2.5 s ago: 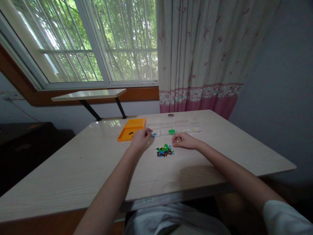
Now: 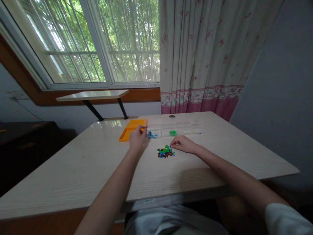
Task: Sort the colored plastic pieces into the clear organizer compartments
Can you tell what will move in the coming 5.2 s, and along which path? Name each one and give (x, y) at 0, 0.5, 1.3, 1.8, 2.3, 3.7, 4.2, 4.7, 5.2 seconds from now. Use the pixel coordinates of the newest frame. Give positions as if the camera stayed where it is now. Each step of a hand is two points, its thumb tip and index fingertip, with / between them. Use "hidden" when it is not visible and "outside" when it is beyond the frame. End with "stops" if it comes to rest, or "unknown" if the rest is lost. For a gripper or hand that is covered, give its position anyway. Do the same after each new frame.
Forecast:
small blue plastic piece: hidden hidden (169, 141) (162, 130) (162, 129) hidden hidden hidden hidden
small cream plastic piece: hidden hidden hidden hidden hidden hidden (168, 142) (171, 136) (180, 126)
left hand: (146, 129)/(146, 129) (152, 133)/(153, 133) (168, 142)/(168, 142) (162, 132)/(162, 131) (161, 131)/(161, 130) (159, 137)/(160, 137) (168, 143)/(168, 144) (166, 141)/(167, 142) (160, 145)/(165, 145)
right hand: (172, 146)/(170, 148) (172, 142)/(171, 142) (170, 142)/(170, 141) (170, 145)/(166, 143) (170, 146)/(167, 145) (171, 144)/(171, 145) (171, 142)/(170, 141) (172, 137)/(172, 137) (181, 127)/(181, 127)

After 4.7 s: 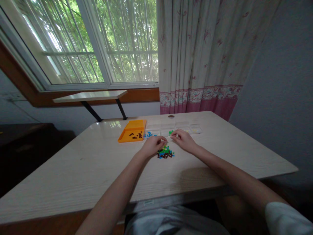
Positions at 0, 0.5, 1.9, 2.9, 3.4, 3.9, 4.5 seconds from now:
small cream plastic piece: (171, 136) (180, 126) hidden hidden hidden hidden hidden
small yellow plastic piece: hidden hidden (168, 142) (175, 131) (174, 131) (196, 126) hidden
left hand: (165, 142)/(166, 142) (159, 145)/(164, 145) (166, 142)/(167, 143) (165, 147)/(166, 147) (165, 147)/(166, 148) (165, 146)/(167, 148) (166, 139)/(166, 139)
right hand: (172, 137)/(171, 137) (181, 127)/(180, 127) (169, 143)/(168, 143) (176, 133)/(175, 133) (176, 133)/(175, 133) (197, 127)/(196, 127) (179, 135)/(177, 134)

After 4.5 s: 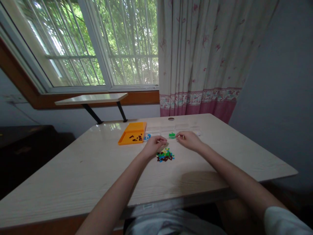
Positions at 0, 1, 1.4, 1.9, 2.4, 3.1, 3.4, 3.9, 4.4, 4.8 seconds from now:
small cream plastic piece: (167, 142) (169, 142) (175, 133) (176, 132) (175, 131) hidden hidden hidden hidden hidden
small white plastic piece: hidden hidden hidden hidden hidden hidden (165, 144) (168, 141) (171, 138) (178, 130)
left hand: (166, 142)/(166, 142) (167, 142)/(167, 143) (163, 147)/(167, 148) (161, 147)/(164, 148) (159, 148)/(163, 149) (161, 149)/(162, 149) (164, 144)/(165, 145) (168, 141)/(167, 144) (165, 141)/(165, 144) (162, 148)/(165, 149)
right hand: (178, 138)/(176, 137) (169, 145)/(168, 143) (175, 136)/(174, 134) (177, 135)/(175, 133) (176, 134)/(175, 132) (173, 141)/(171, 141) (169, 145)/(167, 144) (170, 143)/(168, 142) (172, 139)/(171, 139) (180, 132)/(179, 132)

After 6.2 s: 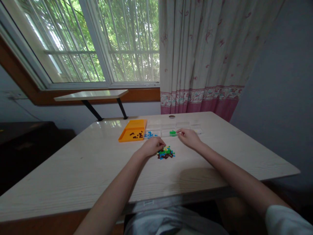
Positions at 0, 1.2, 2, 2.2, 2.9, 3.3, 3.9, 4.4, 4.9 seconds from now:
small cream plastic piece: hidden (168, 143) (173, 137) (176, 131) (178, 130) (177, 129) hidden hidden hidden
left hand: (163, 146)/(166, 147) (164, 143)/(166, 144) (166, 143)/(169, 143) (164, 146)/(171, 147) (161, 143)/(163, 143) (161, 144)/(162, 146) (161, 142)/(164, 141) (167, 142)/(163, 137) (164, 140)/(163, 137)
right hand: (179, 134)/(177, 133) (170, 145)/(169, 145) (174, 137)/(173, 137) (177, 132)/(176, 132) (179, 132)/(177, 131) (179, 132)/(177, 131) (176, 133)/(174, 131) (169, 143)/(168, 141) (173, 139)/(170, 137)

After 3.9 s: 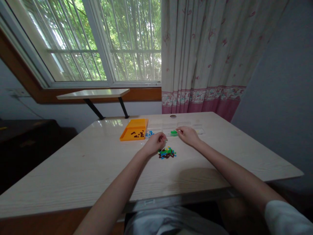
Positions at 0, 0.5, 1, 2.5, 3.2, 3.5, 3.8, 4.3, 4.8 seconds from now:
short dark brown plastic piece: hidden hidden hidden (162, 149) (166, 144) (167, 144) (167, 143) (167, 143) (162, 138)
left hand: (164, 141)/(166, 140) (170, 141)/(165, 136) (166, 139)/(166, 136) (162, 150)/(164, 151) (164, 145)/(165, 145) (166, 146)/(166, 146) (165, 145)/(167, 144) (165, 144)/(166, 144) (161, 140)/(161, 139)
right hand: (178, 132)/(176, 130) (171, 142)/(170, 140) (175, 138)/(173, 136) (179, 131)/(177, 128) (167, 145)/(167, 145) (168, 145)/(167, 145) (169, 144)/(167, 144) (168, 145)/(167, 144) (170, 146)/(170, 146)

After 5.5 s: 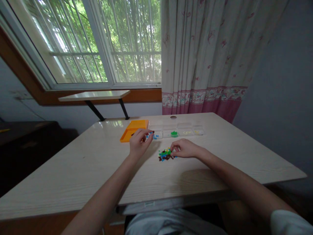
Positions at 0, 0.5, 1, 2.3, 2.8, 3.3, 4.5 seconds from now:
short dark brown plastic piece: (153, 132) (137, 132) hidden hidden hidden hidden hidden
thin dark brown plastic piece: hidden hidden (167, 144) (157, 133) (157, 133) (145, 130) hidden
left hand: (152, 134)/(152, 133) (137, 133)/(136, 133) (163, 145)/(164, 144) (155, 136)/(155, 135) (155, 136)/(156, 135) (143, 133)/(143, 133) (166, 145)/(167, 147)
right hand: (172, 156)/(171, 152) (172, 155)/(173, 154) (169, 144)/(170, 144) (172, 152)/(171, 149) (172, 153)/(170, 149) (171, 153)/(170, 150) (170, 148)/(169, 144)

